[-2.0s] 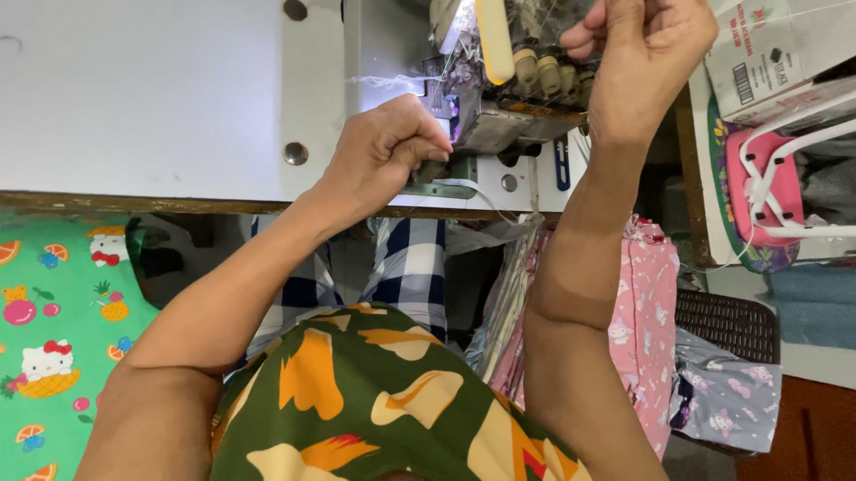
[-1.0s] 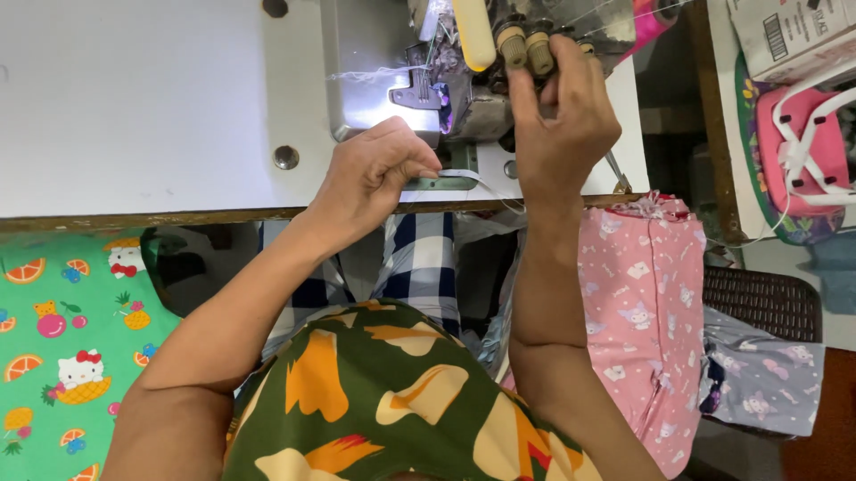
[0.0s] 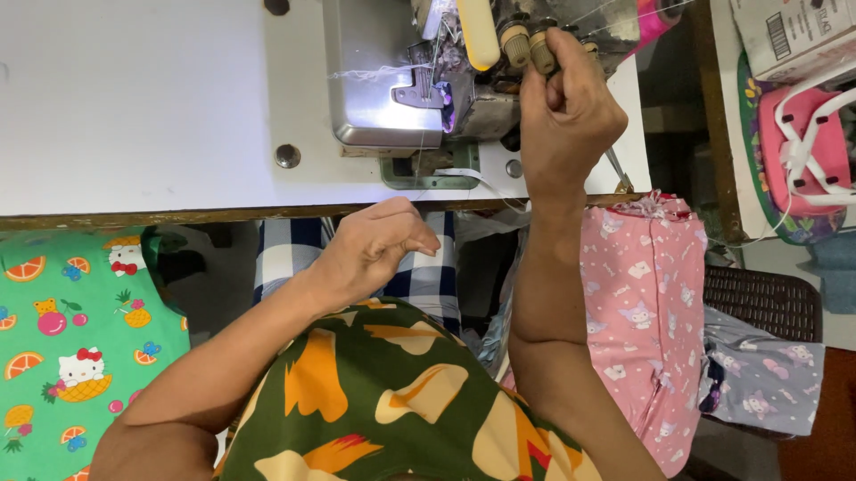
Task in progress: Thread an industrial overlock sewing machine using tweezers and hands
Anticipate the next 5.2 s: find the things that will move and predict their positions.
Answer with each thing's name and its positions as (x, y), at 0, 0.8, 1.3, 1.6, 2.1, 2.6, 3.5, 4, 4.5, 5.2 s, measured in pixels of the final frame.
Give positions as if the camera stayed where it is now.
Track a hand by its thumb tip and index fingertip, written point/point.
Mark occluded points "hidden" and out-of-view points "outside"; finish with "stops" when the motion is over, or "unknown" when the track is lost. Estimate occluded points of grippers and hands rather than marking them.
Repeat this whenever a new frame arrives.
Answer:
thin sewing thread: (421, 154) (415, 156) (419, 158) (417, 161) (412, 164) (415, 159) (433, 171) (431, 170) (419, 170) (442, 157)
left hand: (408, 228)/(433, 252) (407, 228)/(426, 244) (392, 258)/(423, 274) (401, 268)/(420, 286) (413, 277)/(414, 289) (416, 270)/(421, 283) (445, 285)/(453, 297) (440, 276)/(445, 285) (423, 274)/(425, 285) (410, 262)/(426, 247)
right hand: (540, 64)/(545, 36) (538, 69)/(539, 63) (545, 77)/(544, 48) (537, 73)/(534, 58) (563, 82)/(577, 80) outside unknown

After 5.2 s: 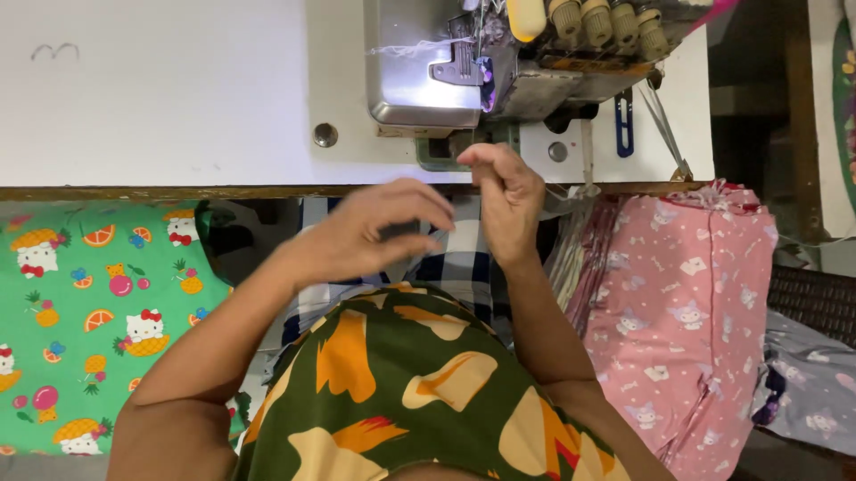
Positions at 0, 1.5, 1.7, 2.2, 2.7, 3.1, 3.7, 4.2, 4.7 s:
metal tweezers: (662, 127) (662, 127) (662, 127) (662, 127) (681, 114) (692, 153) (495, 106) (487, 87) (492, 92)
thin sewing thread: (476, 136) (443, 197) hidden hidden hidden hidden hidden hidden hidden
left hand: (437, 245)/(454, 230) (444, 170)/(444, 159) (371, 141)/(366, 132) (304, 81)/(286, 55) (338, 82)/(342, 66) (341, 84)/(340, 71) (313, 97)/(314, 81) (311, 95)/(311, 77) (313, 87)/(311, 69)
right hand: (473, 162)/(459, 161) (440, 224)/(429, 212) (416, 255)/(406, 251) (481, 247)/(483, 232) (690, 137)/(700, 123) (691, 164)/(701, 146) (493, 134)/(476, 128) (483, 97)/(466, 96) (491, 120)/(479, 117)

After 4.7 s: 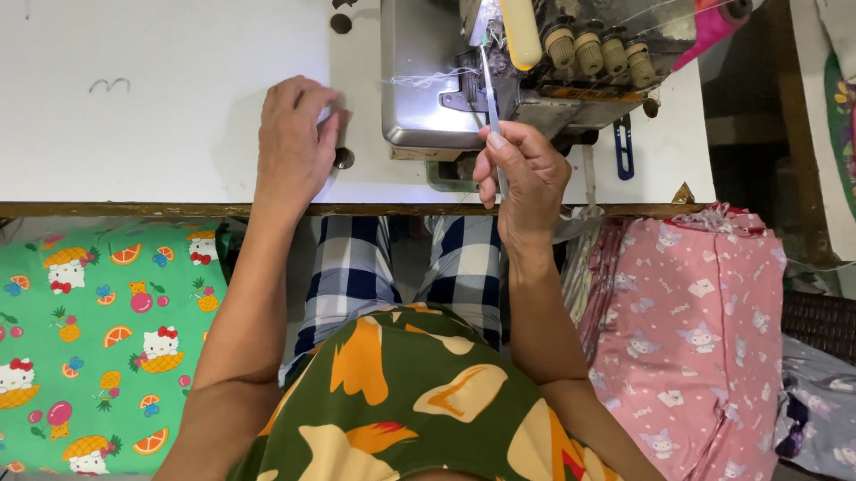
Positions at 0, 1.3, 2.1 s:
metal tweezers: (492, 114) (709, 147) (691, 115)
thin sewing thread: hidden (489, 90) (486, 49)
left hand: (333, 111)/(332, 96) (428, 65)/(488, 74) (461, 70)/(471, 61)
right hand: (492, 137)/(481, 135) (691, 146)/(696, 142) (747, 91)/(783, 77)

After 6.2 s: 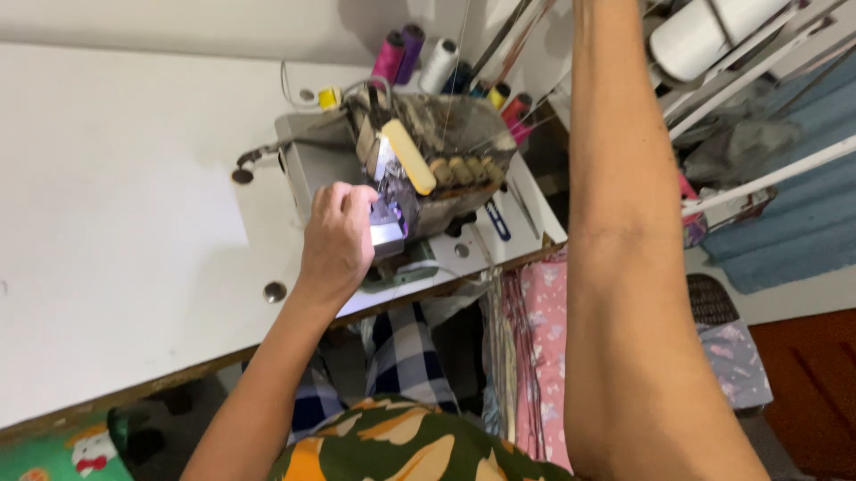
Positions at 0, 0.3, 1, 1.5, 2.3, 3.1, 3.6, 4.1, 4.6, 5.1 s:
thin sewing thread: (380, 191) (383, 196) (394, 192) stops
left hand: (360, 207)/(370, 202) (359, 211)/(373, 203) (370, 202)/(384, 195) (369, 204)/(385, 195) (369, 203)/(383, 194) (368, 204)/(384, 196) (369, 204)/(385, 196) (377, 205)/(389, 203) stops

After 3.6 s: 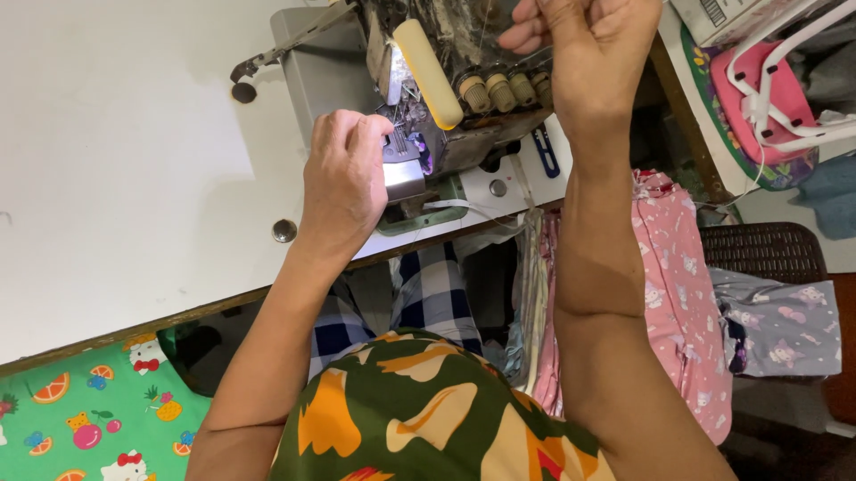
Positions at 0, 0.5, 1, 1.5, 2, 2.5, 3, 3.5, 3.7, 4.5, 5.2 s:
blue thread snips: (546, 150) (546, 150) (546, 150) (546, 150) (546, 150) (546, 150) (546, 150) (546, 150) (546, 150) (575, 160) (505, 216)
thin sewing thread: (397, 123) (399, 129) (397, 125) (400, 124) (406, 136) (399, 203) (412, 208) (450, 234) hidden hidden hidden
left hand: (365, 138)/(386, 128) (373, 141)/(390, 138) (365, 146)/(388, 139) (369, 143)/(389, 138) (362, 186)/(401, 170) (360, 264)/(387, 264) (404, 280)/(410, 280) (457, 211)/(448, 214) (474, 207)/(461, 214) (475, 205)/(457, 224) (462, 195)/(443, 217)
right hand: outside (532, 111)/(549, 88) (494, 96)/(507, 79) (497, 98)/(508, 80) (484, 96)/(510, 81) (479, 105)/(501, 91) (417, 229)/(430, 203) (453, 273)/(448, 270) (539, 213)/(532, 204) (578, 182)/(583, 188) (485, 235)/(497, 222)

